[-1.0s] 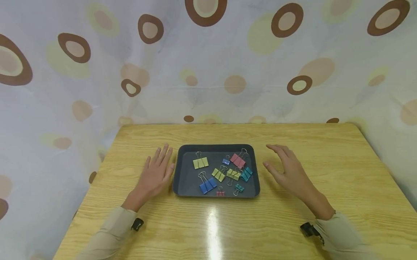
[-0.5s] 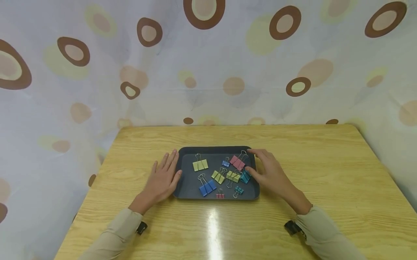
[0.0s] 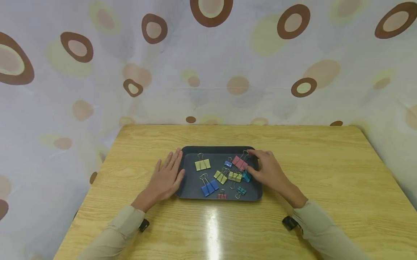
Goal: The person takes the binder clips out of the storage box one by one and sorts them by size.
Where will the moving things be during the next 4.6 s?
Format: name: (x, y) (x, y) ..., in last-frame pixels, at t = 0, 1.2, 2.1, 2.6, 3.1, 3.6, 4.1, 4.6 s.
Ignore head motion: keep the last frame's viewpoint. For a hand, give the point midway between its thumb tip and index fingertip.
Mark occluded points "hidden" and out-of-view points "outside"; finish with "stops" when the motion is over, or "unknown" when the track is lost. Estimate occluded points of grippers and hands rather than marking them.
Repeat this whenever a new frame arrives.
large pink binder clip: (240, 163) (234, 164) (231, 166) (232, 164) (237, 160) (254, 154) (270, 150) (277, 149)
right hand: (250, 158) (242, 161) (236, 165) (237, 163) (243, 159) (259, 152) (274, 149) (282, 147)

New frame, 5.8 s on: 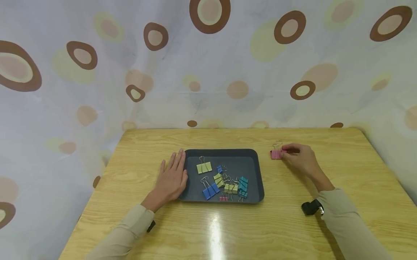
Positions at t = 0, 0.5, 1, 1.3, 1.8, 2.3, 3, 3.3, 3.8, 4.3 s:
medium teal binder clip: (244, 183) (244, 183) (244, 183) (244, 183) (244, 183) (242, 185) (246, 178) (252, 174) (264, 170) (275, 167)
right hand: (283, 150) (285, 146) (264, 159) (253, 167) (245, 176) (242, 184) (247, 178) (253, 175) (264, 171) (278, 165)

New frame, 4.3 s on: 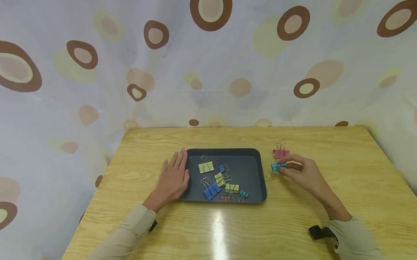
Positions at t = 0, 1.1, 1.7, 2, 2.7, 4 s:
medium teal binder clip: (278, 167) (285, 173) stops
right hand: (280, 165) (288, 170) (292, 164) (286, 164) (257, 180) (245, 195)

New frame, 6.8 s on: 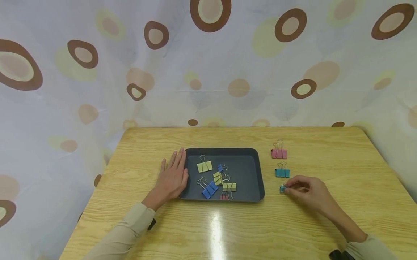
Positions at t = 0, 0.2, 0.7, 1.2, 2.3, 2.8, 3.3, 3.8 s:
right hand: (286, 186) (287, 186) (288, 186) (289, 178) (244, 173) (226, 166) (214, 162) (210, 164)

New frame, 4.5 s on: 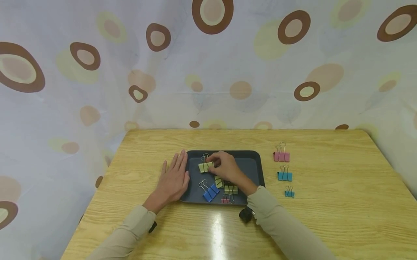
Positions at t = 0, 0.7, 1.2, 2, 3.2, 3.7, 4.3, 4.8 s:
large yellow binder clip: (207, 168) (213, 165) (231, 167) (274, 167) (304, 157) stops
right hand: (212, 164) (219, 162) (236, 164) (277, 163) (307, 154) (308, 154) (301, 155) (278, 164)

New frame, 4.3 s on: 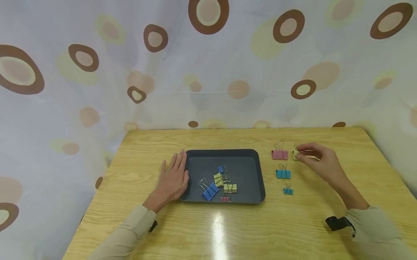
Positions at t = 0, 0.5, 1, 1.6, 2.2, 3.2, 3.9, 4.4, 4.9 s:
medium yellow binder clip: (230, 188) (230, 188) (230, 188) (230, 188) (230, 189) (233, 181) (247, 177) (267, 171) (289, 169)
right hand: (299, 152) (276, 161) (253, 173) (235, 186) (232, 187) (238, 176) (252, 174) (273, 167) (295, 166)

